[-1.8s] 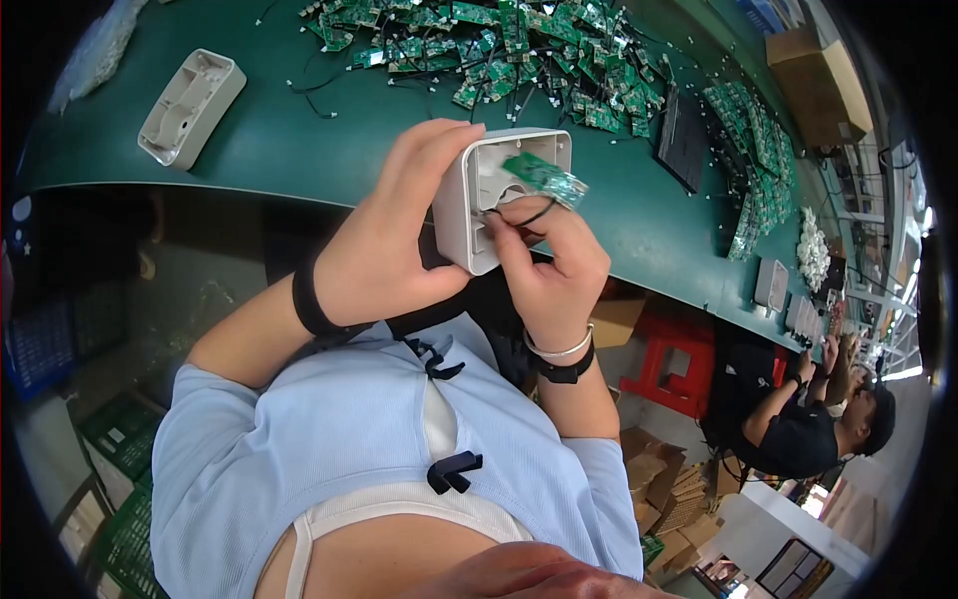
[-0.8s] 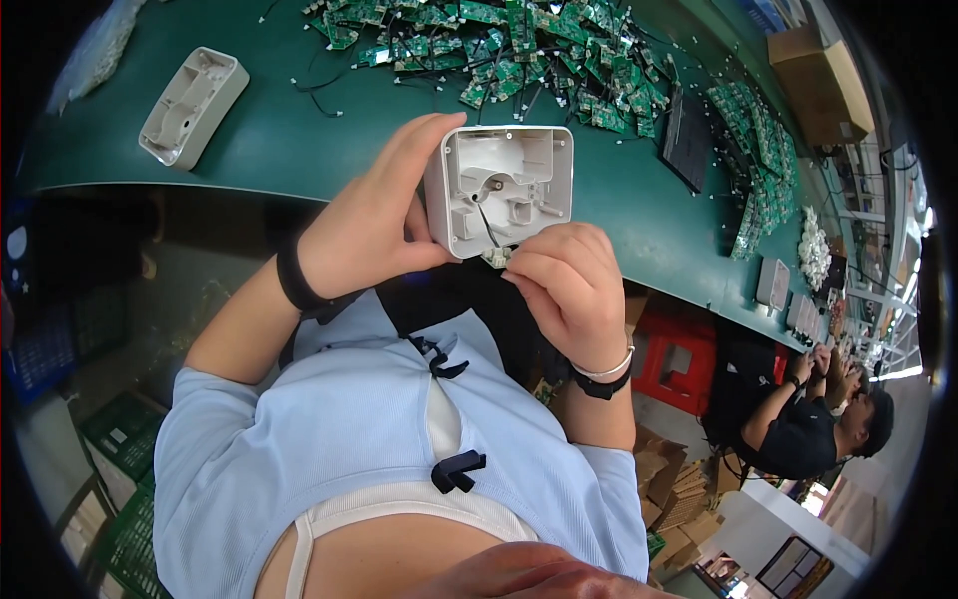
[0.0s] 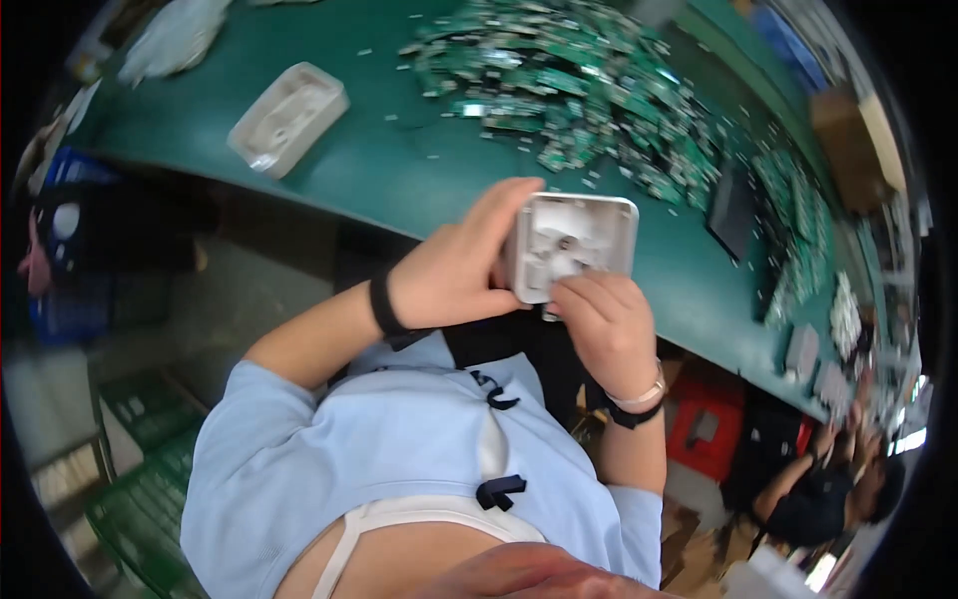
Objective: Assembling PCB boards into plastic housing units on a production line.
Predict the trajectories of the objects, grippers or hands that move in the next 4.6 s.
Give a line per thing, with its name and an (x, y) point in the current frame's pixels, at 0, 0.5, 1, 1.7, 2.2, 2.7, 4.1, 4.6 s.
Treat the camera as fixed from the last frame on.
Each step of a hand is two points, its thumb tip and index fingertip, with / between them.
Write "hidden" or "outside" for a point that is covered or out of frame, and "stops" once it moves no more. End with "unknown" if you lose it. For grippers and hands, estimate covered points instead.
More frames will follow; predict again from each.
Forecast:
white plastic housing: (575, 247) (745, 349) (778, 348) (794, 350) stops
white plastic housing: (287, 118) (287, 118) (274, 125) (341, 142) (485, 225) (484, 217) (508, 235) (504, 231)
small green circuit board with black wire: (551, 313) (724, 392) hidden hidden hidden hidden hidden hidden
small green circuit board with black wire: hidden hidden hidden hidden hidden (716, 178) (603, 249) (586, 224)
left hand: (518, 302)/(537, 184) (240, 152)/(191, 121) (257, 176)/(222, 126) (306, 214)/(272, 111) (437, 291)/(421, 147) (439, 277)/(431, 150) (473, 292)/(475, 171) (459, 287)/(462, 169)
right hand: (557, 309)/(556, 293) (732, 392)/(734, 380) (773, 380)/(775, 374) (752, 251)/(754, 240) (710, 98)/(709, 94) (732, 197)/(723, 188) (507, 254)/(507, 241) (569, 254)/(580, 239)

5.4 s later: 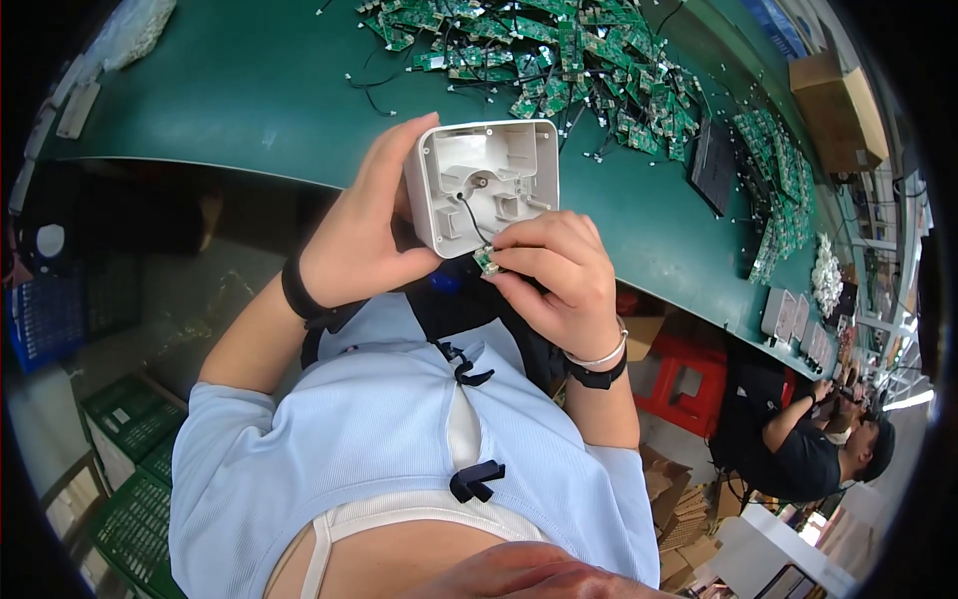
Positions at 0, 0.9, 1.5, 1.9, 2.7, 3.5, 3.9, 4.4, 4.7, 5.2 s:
white plastic housing: (485, 186) (637, 262) (759, 312) (777, 318) (781, 308) stops
white plastic housing: outside outside outside outside outside (256, 94) (277, 94) (296, 88) (480, 156) (528, 170)
white plastic housing: outside outside outside outside outside (224, 59) (238, 65) stops
small green circuit board with black wire: (488, 262) (586, 336) (744, 346) hidden hidden hidden hidden hidden hidden hidden
small green circuit board with black wire: hidden hidden hidden hidden hidden hidden (677, 81) (676, 118) (673, 154) (660, 235)
left hand: (439, 251)/(433, 126) (499, 302)/(516, 154) (416, 230)/(429, 120) (304, 135)/(295, 51) outside (226, 154)/(203, 103) (256, 147)/(228, 104) (269, 153)/(238, 102) (410, 212)/(413, 135) (466, 224)/(490, 126)
right hand: (493, 279)/(500, 261) (588, 331)/(600, 315) (748, 341)/(750, 335) (771, 342)/(773, 335) (727, 379)/(735, 371) (689, 127)/(705, 133) (702, 93)/(696, 101) (765, 141)/(768, 135) (723, 218)/(734, 212) (585, 216)/(600, 200)

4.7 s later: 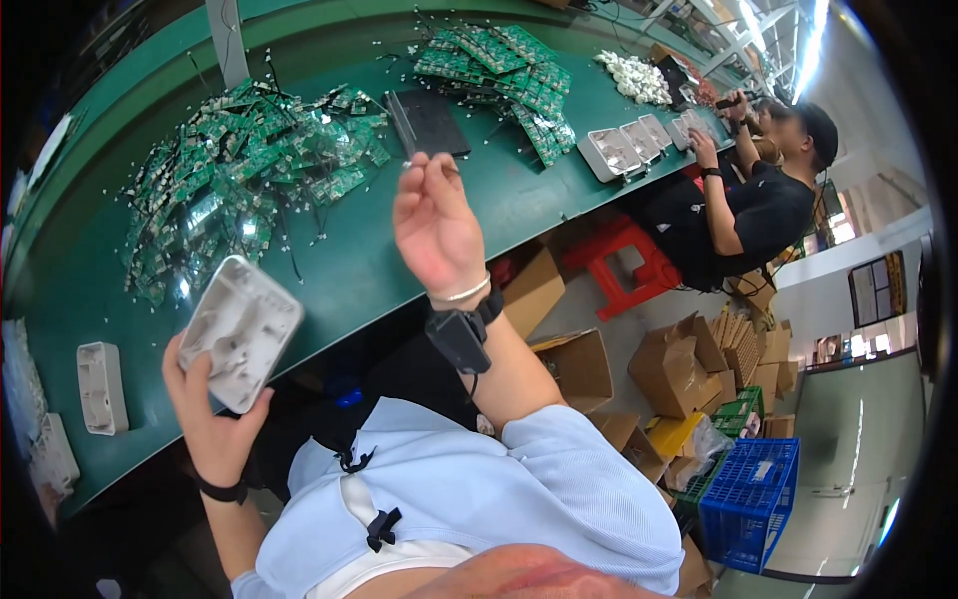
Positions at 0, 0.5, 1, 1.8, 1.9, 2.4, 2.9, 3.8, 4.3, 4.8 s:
white plastic housing: (239, 332) (263, 312) (260, 318) (273, 310) (274, 309) (273, 311) (265, 319) (269, 313) (526, 223) (568, 182)
small green circuit board with black wire: (366, 168) (388, 250) (352, 262) (317, 269) (331, 287) (315, 286) (319, 353) (311, 370) (541, 272) (593, 213)
left hand: (254, 394)/(203, 354) (287, 370)/(230, 306) (293, 372)/(215, 302) (290, 373)/(210, 305) (288, 373)/(211, 305) (287, 373)/(211, 305) (298, 375)/(221, 306) (295, 373)/(208, 309) (326, 380)/(262, 287) (303, 372)/(253, 294)
right hand: (435, 170)/(439, 156) (333, 294)/(328, 276) (300, 326)/(290, 314) (301, 319)/(294, 303) (310, 305)/(305, 281) (309, 304)/(305, 270) (327, 363)/(317, 345) (316, 360)/(306, 352) (552, 263)/(545, 259) (595, 206)/(591, 199)

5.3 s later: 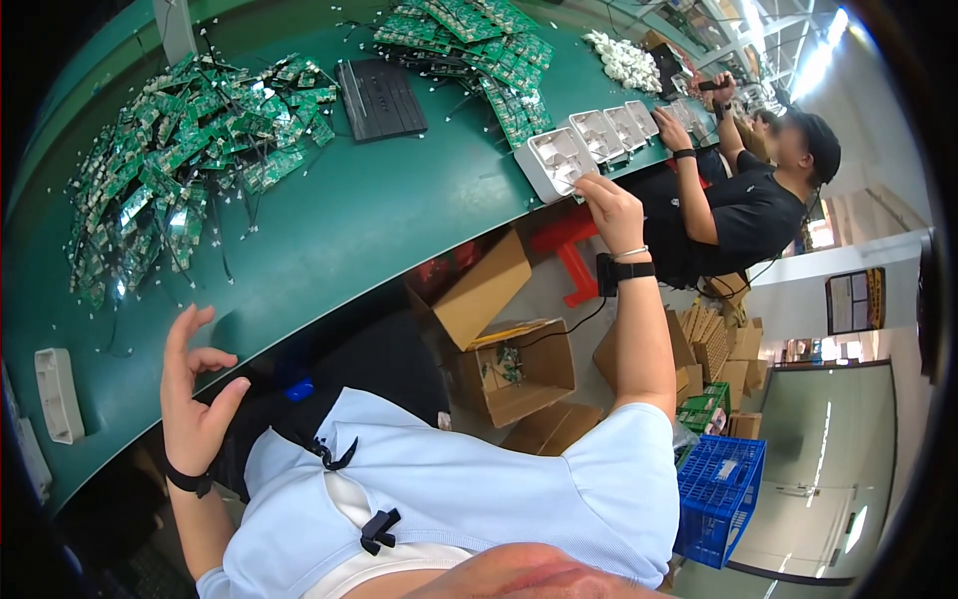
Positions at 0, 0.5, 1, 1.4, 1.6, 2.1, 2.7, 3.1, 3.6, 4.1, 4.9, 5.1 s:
white plastic housing: (557, 163) (573, 145) (581, 146) stops
white plastic housing: (58, 395) (58, 395) (59, 394) (62, 386) (66, 383) (148, 382) (203, 354) (201, 351) (197, 351) stops
small green circuit board with black wire: hidden hidden hidden hidden hidden hidden (322, 96) (291, 152) (256, 237) (211, 282) (193, 286) (209, 272)
left hand: (237, 385)/(188, 305) (141, 411)/(96, 373) (96, 420)/(51, 426) (78, 420)/(41, 412) (80, 420)/(44, 413) (168, 445)/(97, 365) (222, 411)/(144, 332) (224, 404)/(144, 332) (227, 400)/(142, 328) (232, 401)/(139, 331) (228, 409)/(144, 331) (225, 407)/(144, 326)
right hand: (581, 192)/(579, 185) (600, 171)/(595, 162) (491, 166)/(487, 148) (341, 172)/(332, 159) (336, 174)/(334, 168) (447, 80)/(443, 70) (336, 111)/(322, 105) (318, 65)/(301, 69) (272, 252)/(265, 246) (229, 353)/(220, 349) (262, 296)/(233, 284) (255, 281)/(225, 276)

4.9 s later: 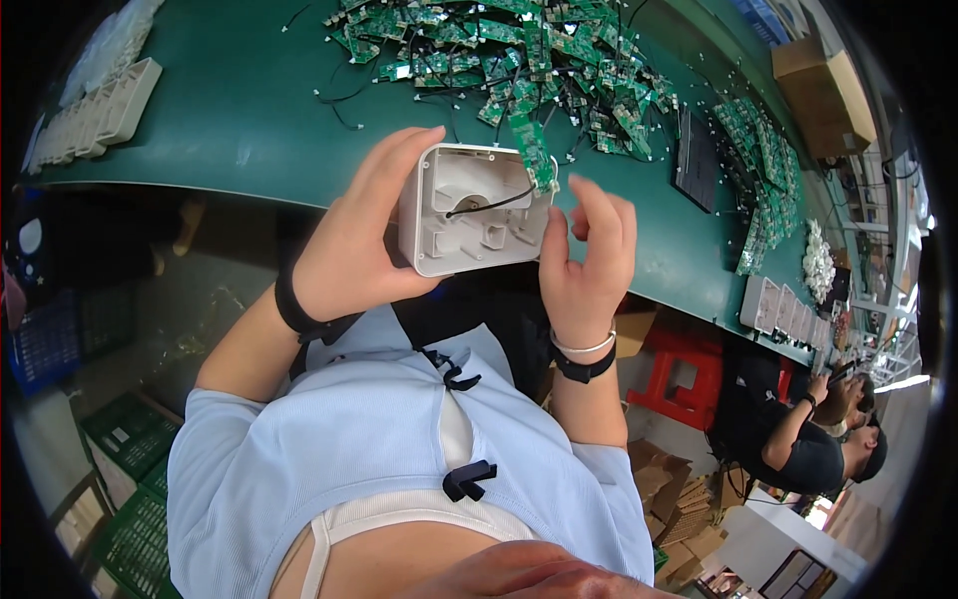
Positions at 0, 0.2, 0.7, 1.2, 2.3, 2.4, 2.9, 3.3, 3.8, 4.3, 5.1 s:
white plastic housing: (477, 208) (476, 206) (473, 199) (460, 199) (725, 312) (727, 314) (735, 301) (749, 306) (744, 302) stops
small green circuit board with black wire: (533, 153) (535, 154) (482, 271) (446, 276) (711, 350) (713, 349) (729, 337) hidden hidden hidden hidden
black slotted rack: (696, 159) (696, 159) (696, 159) (696, 159) (696, 159) (696, 159) (696, 165) (673, 155) (679, 157) (674, 200) (570, 210)
left hand: (435, 266)/(442, 130) (432, 261)/(445, 127) (433, 258)/(429, 128) (429, 267)/(411, 142) (502, 290)/(565, 232) (524, 292)/(587, 239) (663, 187)/(699, 137) (652, 184)/(689, 118) (653, 183)/(707, 128) (652, 219)/(721, 165) (532, 269)/(581, 168)
right hand: (554, 214)/(556, 186) (562, 199)/(556, 174) (493, 292)/(494, 277) (458, 282)/(460, 265) (716, 350)/(719, 341) (718, 347)/(722, 338) (734, 340)/(738, 328) (714, 317)/(737, 304) (707, 320)/(727, 305) (711, 318)/(723, 305) (733, 252)/(752, 257)

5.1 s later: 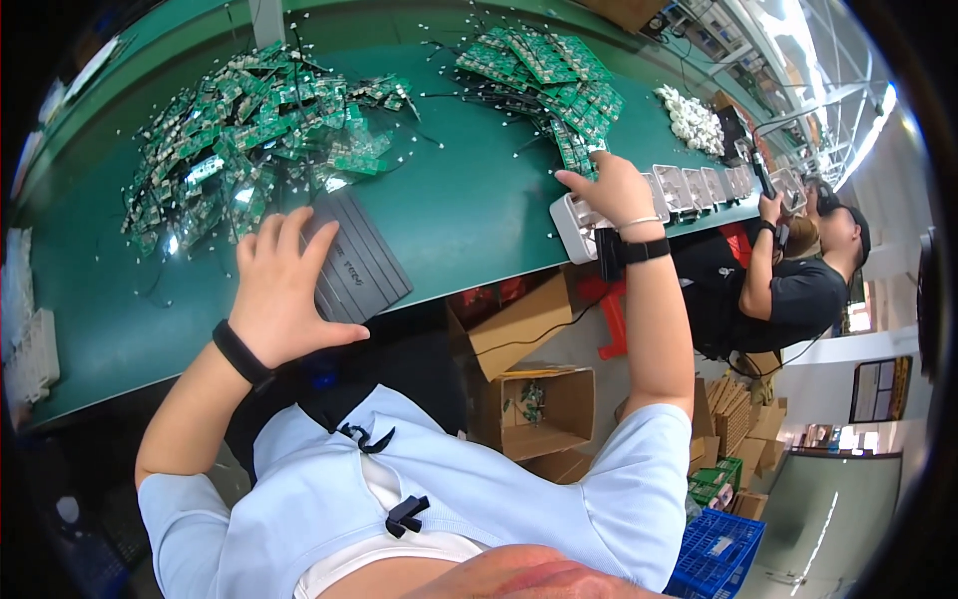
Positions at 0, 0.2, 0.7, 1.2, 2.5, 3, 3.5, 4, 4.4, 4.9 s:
black slotted rack: (349, 261) (348, 262) (350, 259) (352, 260) (348, 270) (359, 278) (369, 278) (288, 296) (271, 293) (279, 283)
green circuit board panel: (578, 148) (578, 137) (587, 113) (584, 112) (568, 147) (568, 147) (568, 147) hidden hidden hidden
green circuit board panel: (551, 57) (551, 57) (551, 57) (551, 57) (551, 57) (564, 57) outside (425, 121) (287, 223) (220, 276)
left hand: (347, 331)/(328, 224) (351, 333)/(325, 227) (354, 329)/(328, 227) (358, 332)/(328, 228) (335, 337)/(321, 244) (336, 314)/(358, 227) (337, 325)/(369, 237) (291, 330)/(265, 262) (275, 366)/(249, 321) (281, 362)/(257, 316)
right hand: (565, 176)/(593, 166) (566, 177)/(586, 163) (602, 156)/(605, 151) (608, 146)/(603, 123) (601, 128)/(616, 116) (587, 56)/(604, 64) (664, 40)/(652, 31) (505, 92)/(482, 65) (342, 180)/(316, 159) (251, 251)/(224, 238)

